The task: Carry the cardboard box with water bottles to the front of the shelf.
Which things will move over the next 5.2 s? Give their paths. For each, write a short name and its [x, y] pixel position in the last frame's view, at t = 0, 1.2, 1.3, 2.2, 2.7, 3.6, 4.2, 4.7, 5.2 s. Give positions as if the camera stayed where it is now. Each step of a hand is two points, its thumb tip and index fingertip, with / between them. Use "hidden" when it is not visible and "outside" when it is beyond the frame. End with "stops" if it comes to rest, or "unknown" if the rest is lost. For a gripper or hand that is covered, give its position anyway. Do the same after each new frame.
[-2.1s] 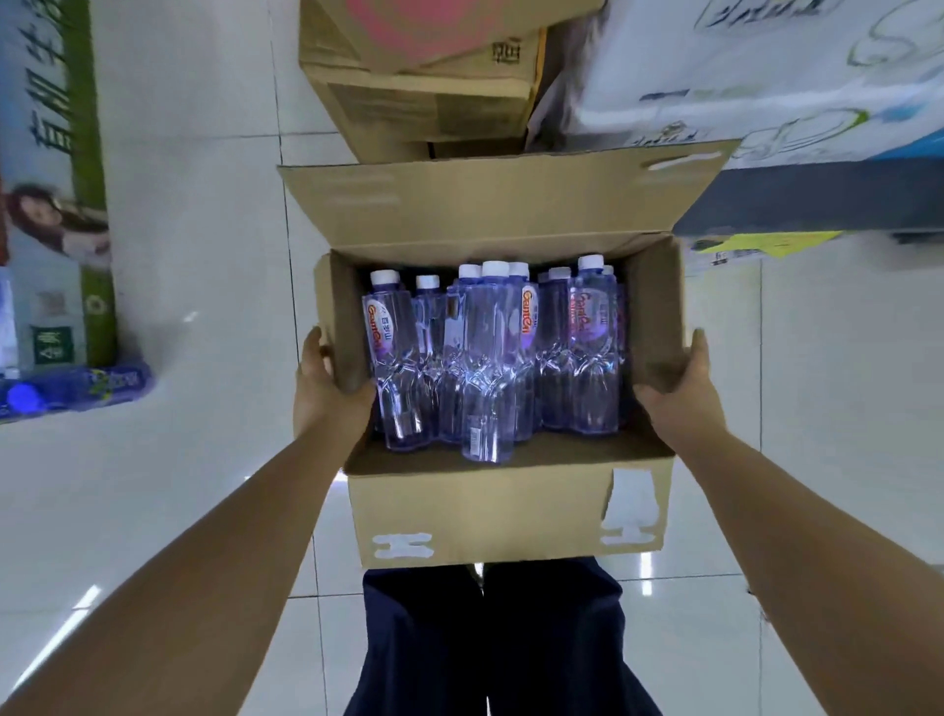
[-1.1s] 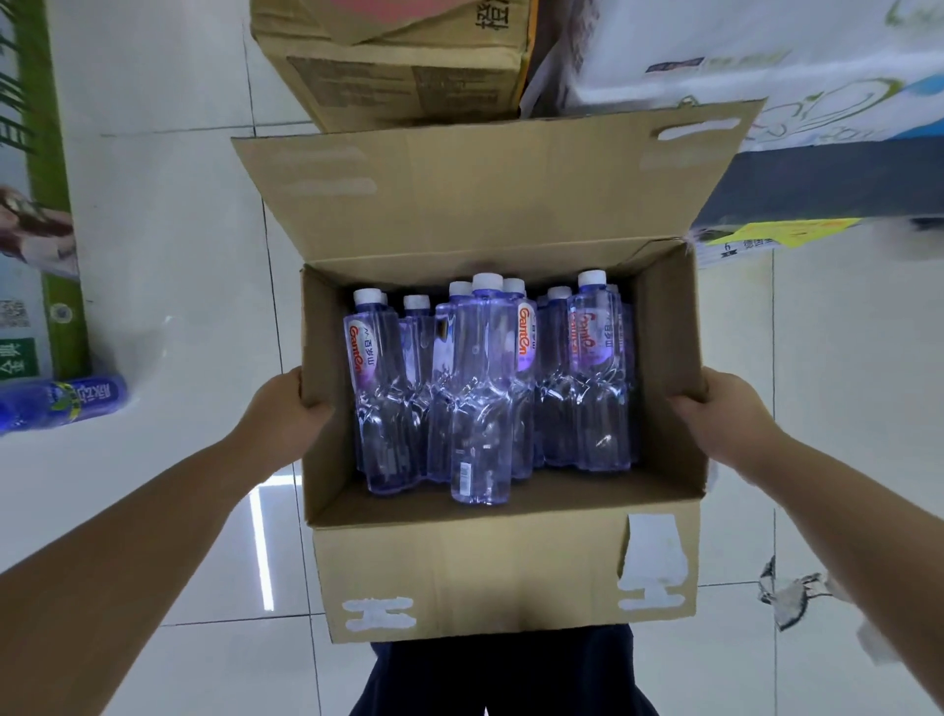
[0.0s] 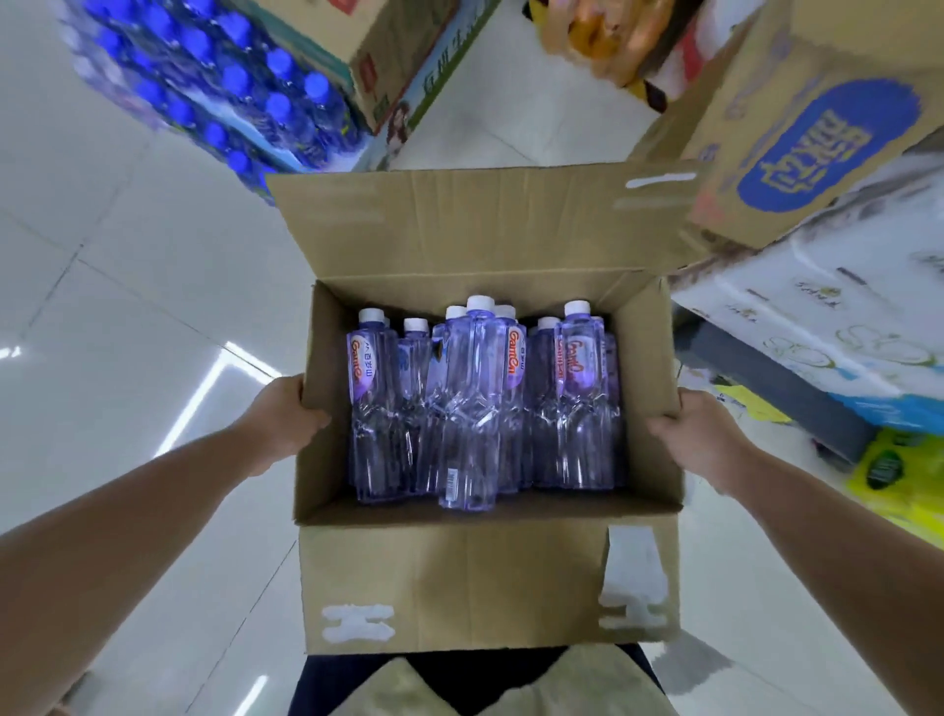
open cardboard box: [490, 402] outside outside outside outside outside outside outside outside
left hand: [326, 416]/[332, 400] outside outside outside outside outside outside outside outside
right hand: [657, 421]/[650, 424] outside outside outside outside outside outside outside outside

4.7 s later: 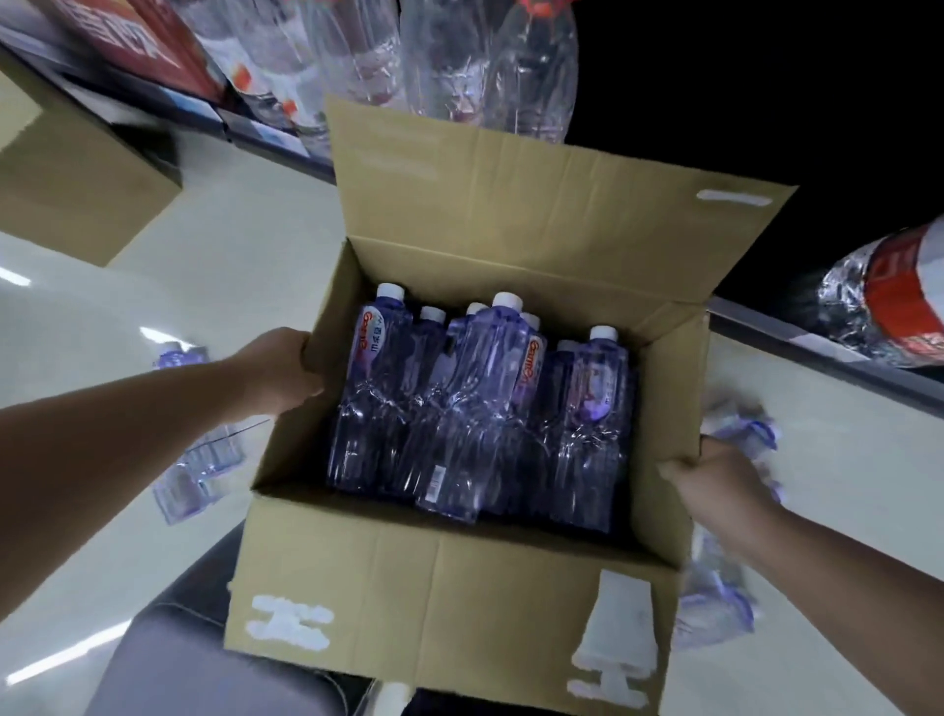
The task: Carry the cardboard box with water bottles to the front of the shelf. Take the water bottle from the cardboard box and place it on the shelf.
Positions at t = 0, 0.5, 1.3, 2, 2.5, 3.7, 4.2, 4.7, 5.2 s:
open cardboard box: [490, 409] [487, 416] [473, 372] [470, 352] stops
purple water bottle with white cap: [476, 410] [476, 410] [476, 410] [476, 410] [476, 410] [476, 410] [476, 410] [457, 353] [308, 263]
left hand: [320, 383]/[327, 375] [346, 386]/[346, 381] [303, 377]/[295, 377] [490, 405]/[525, 279] unknown
right hand: [668, 466]/[659, 468] [641, 479]/[640, 479] [615, 456]/[614, 465] [867, 579]/[800, 424] unknown

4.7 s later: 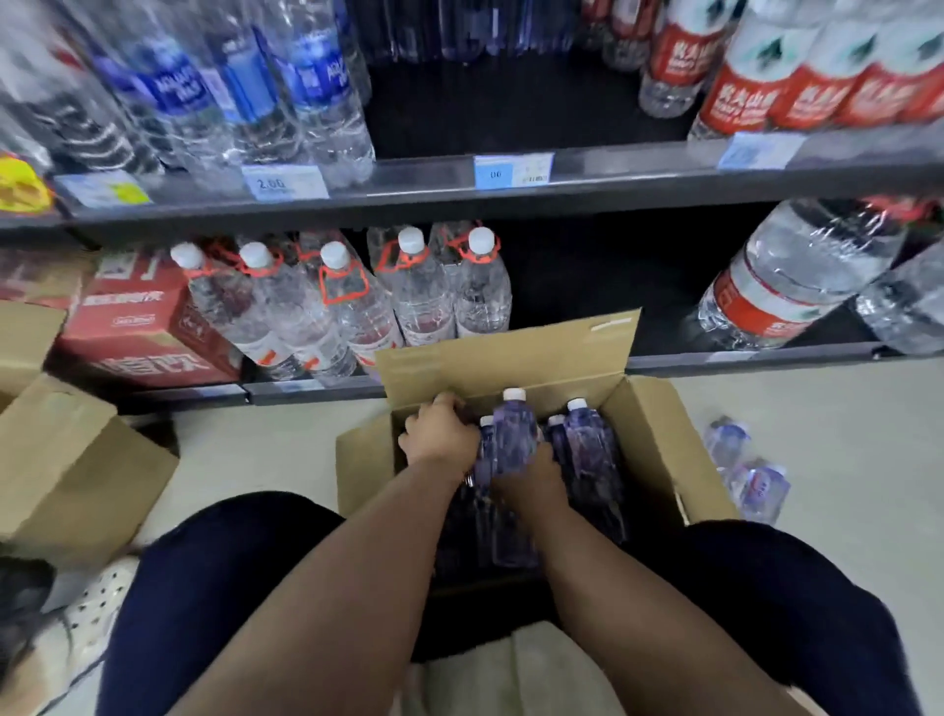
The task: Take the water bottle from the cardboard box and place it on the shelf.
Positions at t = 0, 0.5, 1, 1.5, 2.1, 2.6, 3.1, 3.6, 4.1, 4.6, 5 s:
purple water bottle with white cap: [513, 472] [551, 423] [598, 340] [515, 132] outside outside outside outside outside outside outside
left hand: [467, 426]/[460, 408] [537, 327]/[555, 345] [555, 270]/[631, 284] [585, 100]/[529, 124] outside [484, 11]/outside [459, 22]/outside [426, 48]/[391, 18] [428, 48]/[385, 24] [487, 102]/[499, 50] [502, 420]/[479, 392]
right hand: [490, 472]/[524, 449] [546, 430]/[526, 363] [657, 191]/[617, 153] [513, 275]/[560, 208] [498, 39]/[509, 13] [485, 71]/[502, 14] [497, 81]/[494, 53] [509, 87]/[503, 60] [505, 90]/[501, 66] [541, 116]/[537, 84] [548, 418]/[550, 393]

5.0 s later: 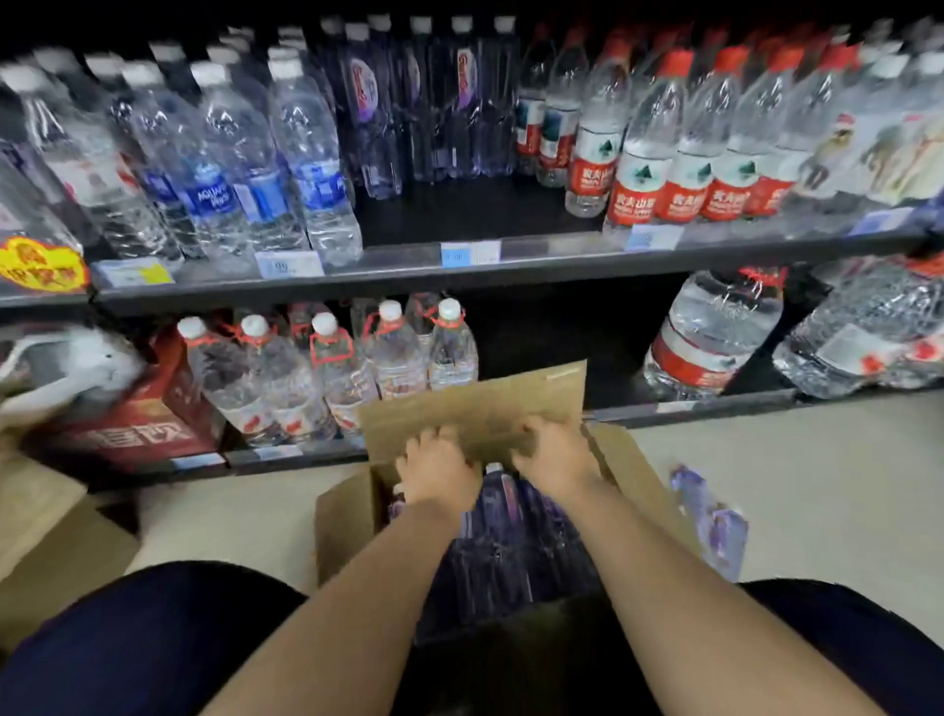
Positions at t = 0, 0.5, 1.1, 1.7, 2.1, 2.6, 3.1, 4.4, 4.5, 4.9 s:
purple water bottle with white cap: [469, 554] [467, 528] [478, 520] [458, 419] [431, 285] [431, 114] [438, 135] [414, 111] stops
purple water bottle with white cap: [506, 539] [504, 526] [520, 513] [541, 392] [534, 265] [508, 111] [485, 126] [454, 115] [453, 113] [450, 107]
left hand: [472, 456]/[451, 434] [494, 558]/[475, 552] [488, 542]/[476, 524] [495, 405]/[479, 418] [443, 272]/[470, 292] [458, 71]/[442, 121] [458, 153]/[414, 120] [426, 162]/[407, 162] [422, 166]/[409, 163] [420, 175]/[414, 152]
right hand: [512, 452]/[514, 432] [490, 557]/[510, 539] [505, 518]/[521, 515] [533, 396]/[553, 381] [501, 301]/[545, 267] [485, 135]/[517, 114] [462, 162]/[497, 124] [446, 166]/[476, 141] [442, 165]/[473, 141] [461, 189]/[473, 164]

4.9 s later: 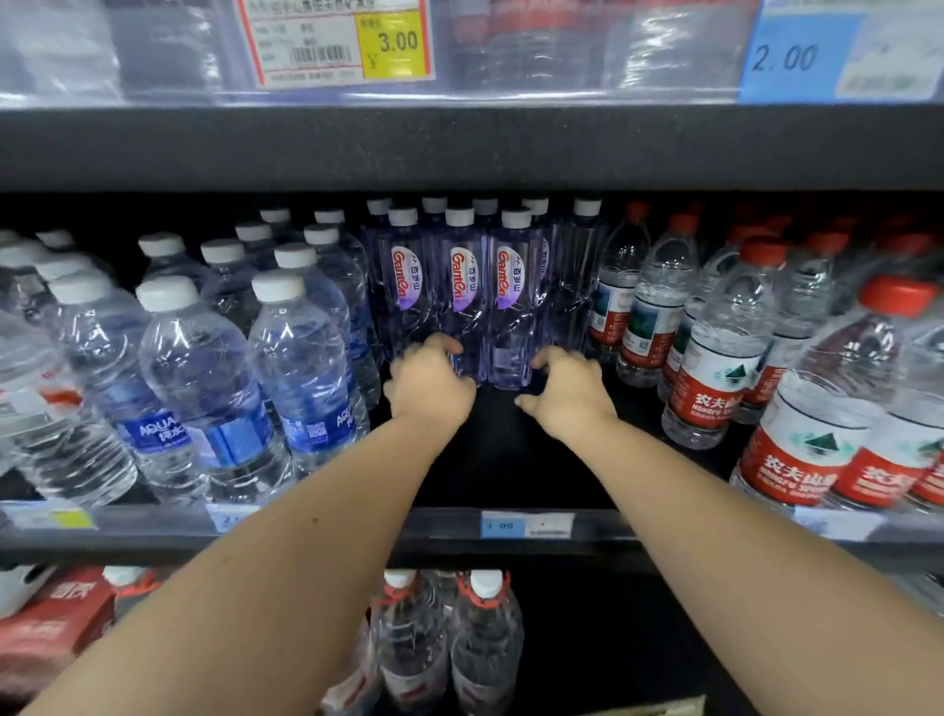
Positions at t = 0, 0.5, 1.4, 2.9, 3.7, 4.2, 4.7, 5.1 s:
purple water bottle with white cap: outside outside outside outside [493, 617] [528, 343] [564, 351] [554, 350]
purple water bottle with white cap: outside outside outside outside [762, 603] [654, 357] [625, 359] [620, 356]
left hand: [464, 379]/[459, 349] [500, 650]/[493, 579] outside outside [566, 628]/[447, 540] [559, 355]/[493, 322] [591, 392]/[534, 332] [558, 429]/[522, 388]
right hand: [518, 399]/[536, 363] [554, 693]/[560, 618] outside outside [737, 677]/[704, 591] [637, 389]/[652, 362] [608, 404]/[624, 371] [612, 407]/[630, 361]

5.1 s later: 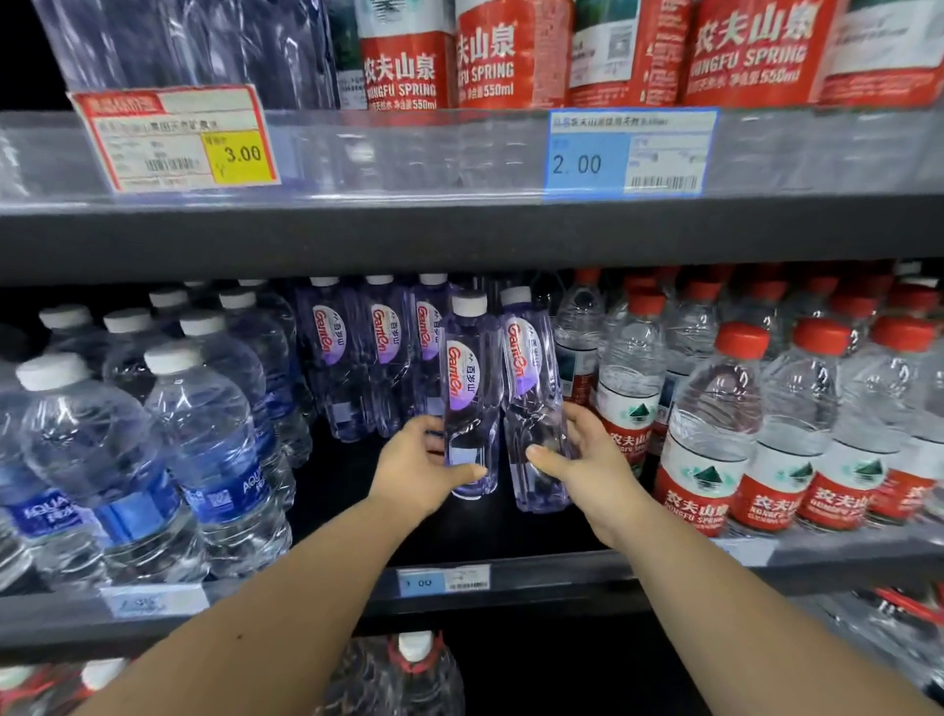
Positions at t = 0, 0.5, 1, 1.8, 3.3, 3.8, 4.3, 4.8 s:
purple water bottle with white cap: [470, 399] [472, 370] [478, 362] [478, 362] hidden hidden hidden hidden
purple water bottle with white cap: [531, 402] [522, 384] [529, 360] [532, 361] hidden hidden hidden hidden
left hand: [481, 476]/[449, 436] [486, 434]/[452, 415] [492, 425]/[455, 414] [459, 498]/[472, 461] outside outside outside outside
right hand: [529, 451]/[545, 405] [517, 444]/[534, 396] [532, 411]/[547, 388] [523, 504]/[520, 475] outside outside outside outside

